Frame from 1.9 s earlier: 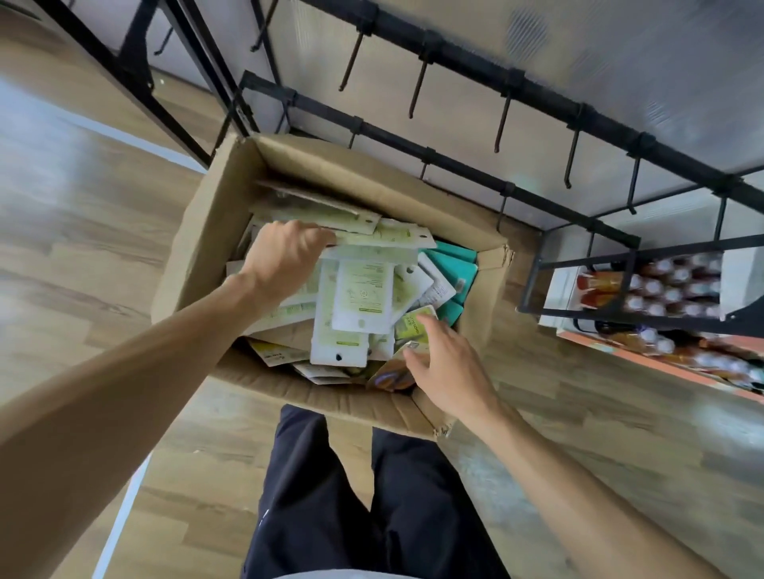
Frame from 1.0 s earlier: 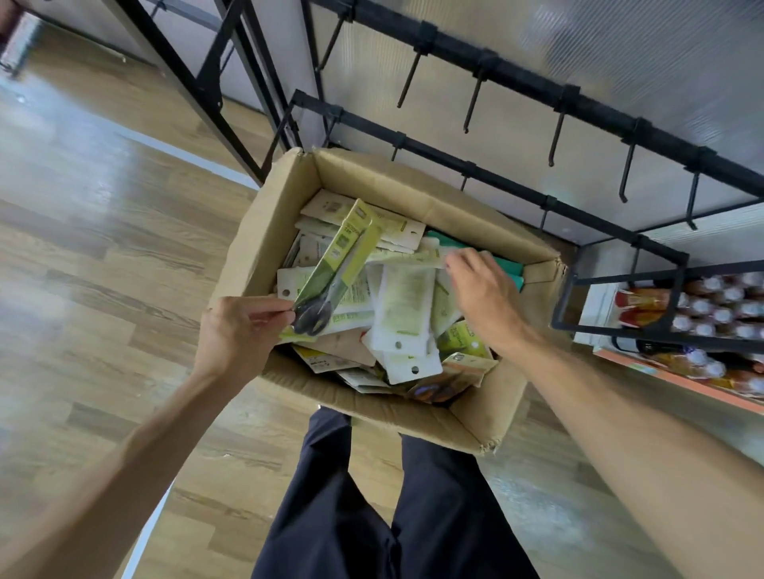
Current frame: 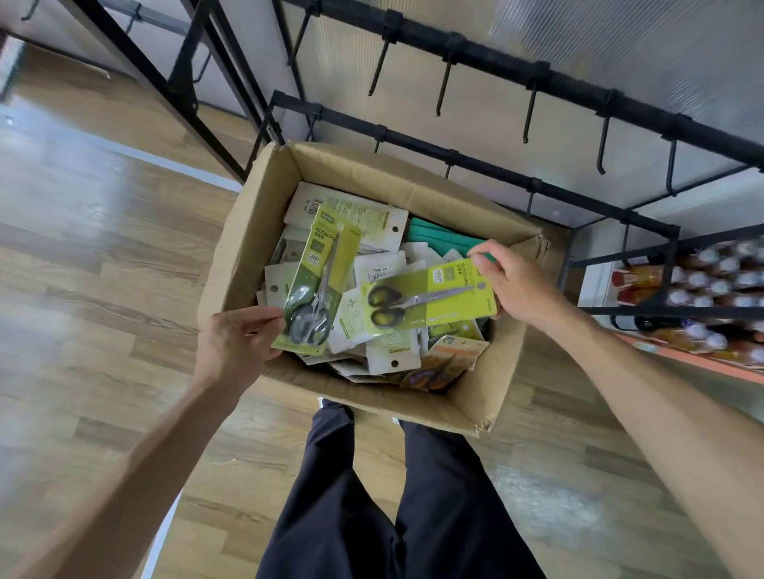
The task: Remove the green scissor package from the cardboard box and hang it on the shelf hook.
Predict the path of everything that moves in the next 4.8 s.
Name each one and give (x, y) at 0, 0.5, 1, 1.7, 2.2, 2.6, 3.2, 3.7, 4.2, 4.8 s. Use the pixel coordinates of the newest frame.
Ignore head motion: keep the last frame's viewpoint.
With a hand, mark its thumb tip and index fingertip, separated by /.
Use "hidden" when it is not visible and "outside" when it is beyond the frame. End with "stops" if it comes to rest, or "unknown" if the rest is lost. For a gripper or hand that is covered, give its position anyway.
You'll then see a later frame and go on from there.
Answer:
green scissor package: (319, 282) (339, 292) (343, 301) (325, 142) hidden hidden hidden hidden hidden hidden
green scissor package: (427, 297) (420, 293) (420, 291) outside hidden hidden hidden hidden hidden hidden
left hand: (281, 322)/(283, 311) (299, 324)/(305, 316) (318, 322)/(319, 314) (229, 197)/(236, 186) unknown
right hand: (480, 254)/(473, 260) (410, 319)/(419, 329) (427, 317)/(431, 318) (632, 255)/(626, 265) unknown

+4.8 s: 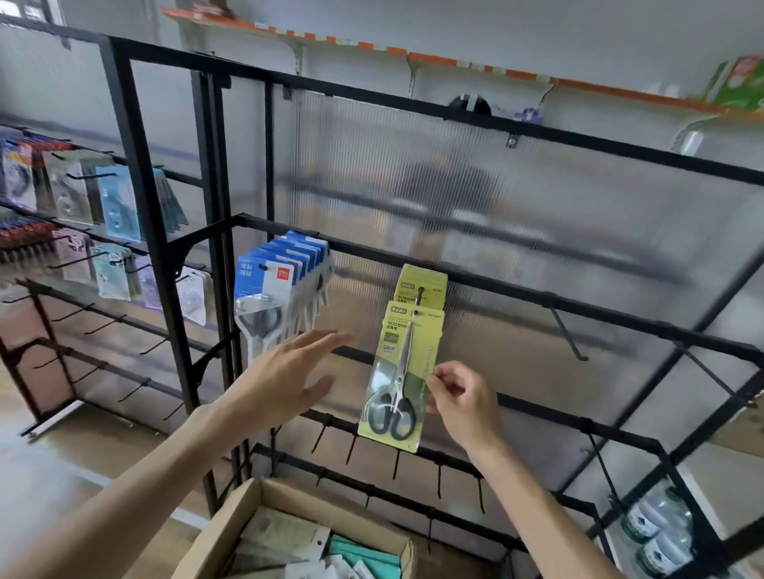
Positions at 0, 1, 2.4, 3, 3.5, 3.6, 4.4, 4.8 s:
green scissor package: (401, 375) (412, 352) stops
green scissor package: outside outside outside (286, 573) outside outside stops
left hand: (337, 374)/(356, 325) (328, 436)/(356, 391) outside outside outside outside outside outside
right hand: (429, 376)/(428, 381) (421, 410)/(431, 407) outside outside outside/(304, 578) outside outside outside

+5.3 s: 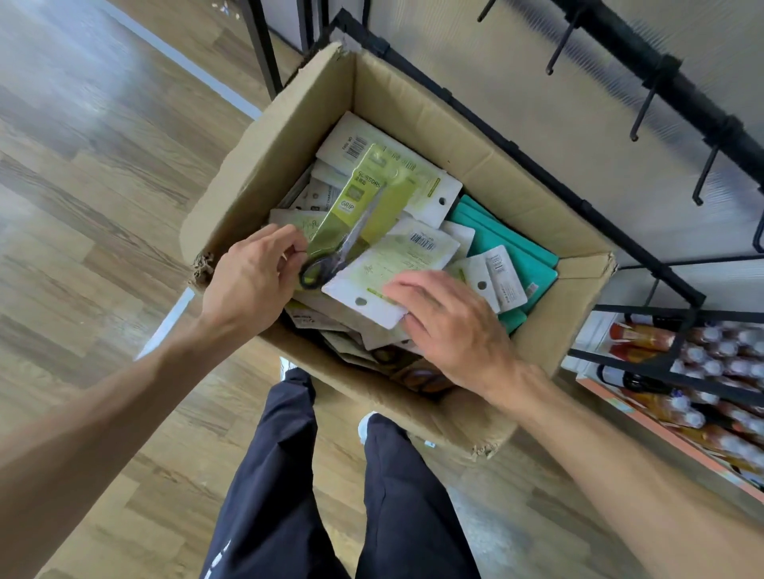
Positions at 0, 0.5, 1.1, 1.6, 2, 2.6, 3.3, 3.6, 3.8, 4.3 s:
green scissor package: (355, 220) (360, 228) (359, 163) hidden hidden hidden hidden hidden hidden hidden
green scissor package: (392, 270) (392, 284) (691, 174) hidden hidden hidden hidden hidden hidden hidden
left hand: (299, 253)/(300, 254) (302, 258)/(303, 260) (275, 228)/(280, 234) unknown
right hand: (406, 304)/(391, 281) (417, 291)/(434, 279) (576, 272)/(572, 268) unknown

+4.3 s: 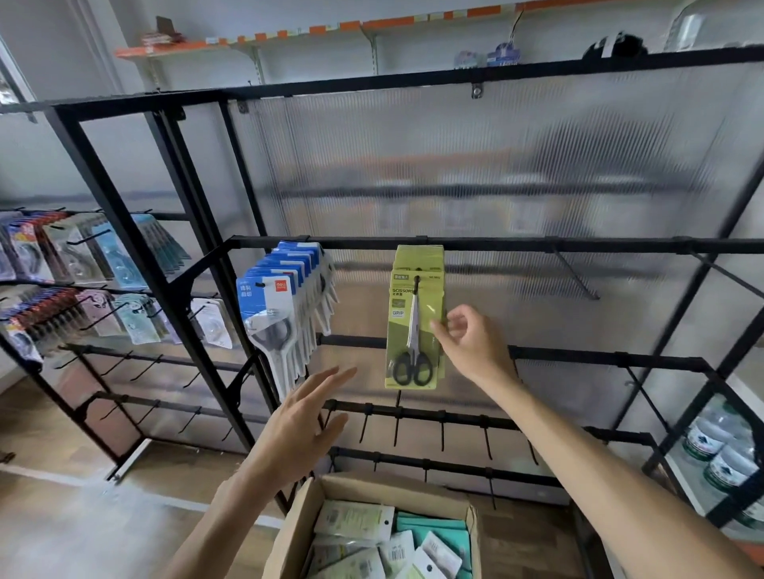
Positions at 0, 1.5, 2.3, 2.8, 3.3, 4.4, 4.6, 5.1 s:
green scissor package: (420, 567) (420, 567) (325, 565) (281, 540) (270, 525) (321, 407) (324, 398) (335, 378)
green scissor package: (346, 567) (346, 567) (346, 567) outside (328, 528) (417, 383) (419, 364) (417, 341)
left hand: (345, 414)/(353, 364) outside outside (267, 574)/(273, 572) (258, 557)/(264, 555) (291, 428)/(299, 421) (292, 418)/(301, 413) (303, 395)/(321, 385)
right hand: (434, 322)/(446, 321) outside outside/(374, 569) outside/(337, 569) (366, 541)/(356, 545) (440, 382)/(441, 379) (443, 363)/(443, 359) (439, 339)/(442, 334)

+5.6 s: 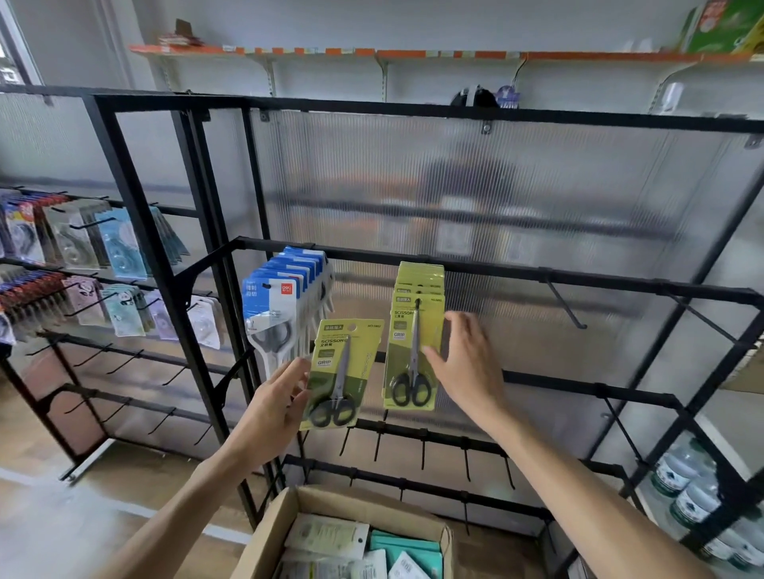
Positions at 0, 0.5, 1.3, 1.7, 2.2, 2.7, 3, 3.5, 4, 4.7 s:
green scissor package: (341, 372) (370, 372) (410, 363) (407, 358) (405, 344) (406, 346) (406, 343) (411, 354) (423, 369) (423, 369)
green scissor package: (413, 355) (415, 376) (415, 376) hidden hidden hidden hidden hidden hidden hidden
left hand: (305, 389)/(325, 374) (337, 389)/(346, 375) (362, 394)/(380, 355) (361, 403)/(382, 366) (366, 406)/(386, 368) (380, 397)/(397, 357) (388, 399)/(405, 362) (385, 400)/(404, 363) (351, 436)/(368, 395) outside/(310, 574)
right hand: (425, 342)/(445, 318) (409, 327)/(404, 318) (434, 303)/(430, 302) (423, 310)/(429, 303) (420, 306)/(447, 289) (415, 321)/(434, 263) (411, 338)/(423, 267) (407, 339)/(429, 271) (399, 414)/(413, 348) outside/(372, 536)

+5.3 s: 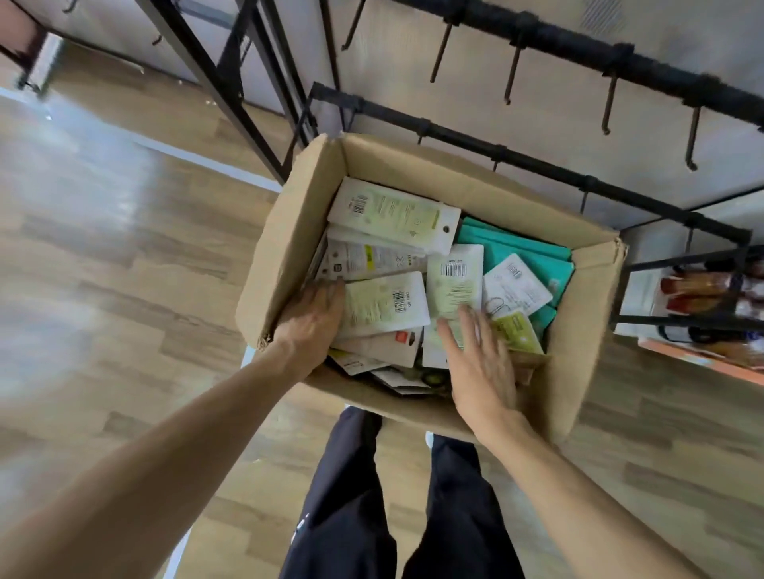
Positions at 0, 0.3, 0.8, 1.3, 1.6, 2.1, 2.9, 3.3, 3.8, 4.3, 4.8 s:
green scissor package: (376, 306) (379, 309) (382, 326) (377, 282) (340, 311) (338, 284) (338, 284) (355, 278) (409, 294) hidden hidden
green scissor package: (452, 301) (452, 301) (458, 320) (505, 323) (660, 361) (579, 390) (510, 359) (506, 362) outside hidden hidden
left hand: (324, 327)/(336, 275) (331, 346)/(342, 281) (339, 365)/(354, 298) (318, 291)/(320, 294) (319, 277)/(314, 284) (315, 359)/(327, 314) (343, 333)/(348, 290) (327, 311)/(331, 299) (354, 277)/(365, 270) unknown
right hand: (468, 375)/(448, 316) (471, 376)/(454, 331) (478, 385)/(462, 361) (511, 360)/(499, 336) (634, 328)/(614, 311) (574, 364)/(566, 350) (518, 347)/(513, 337) (511, 349)/(503, 338) (682, 329)/(648, 327) unknown

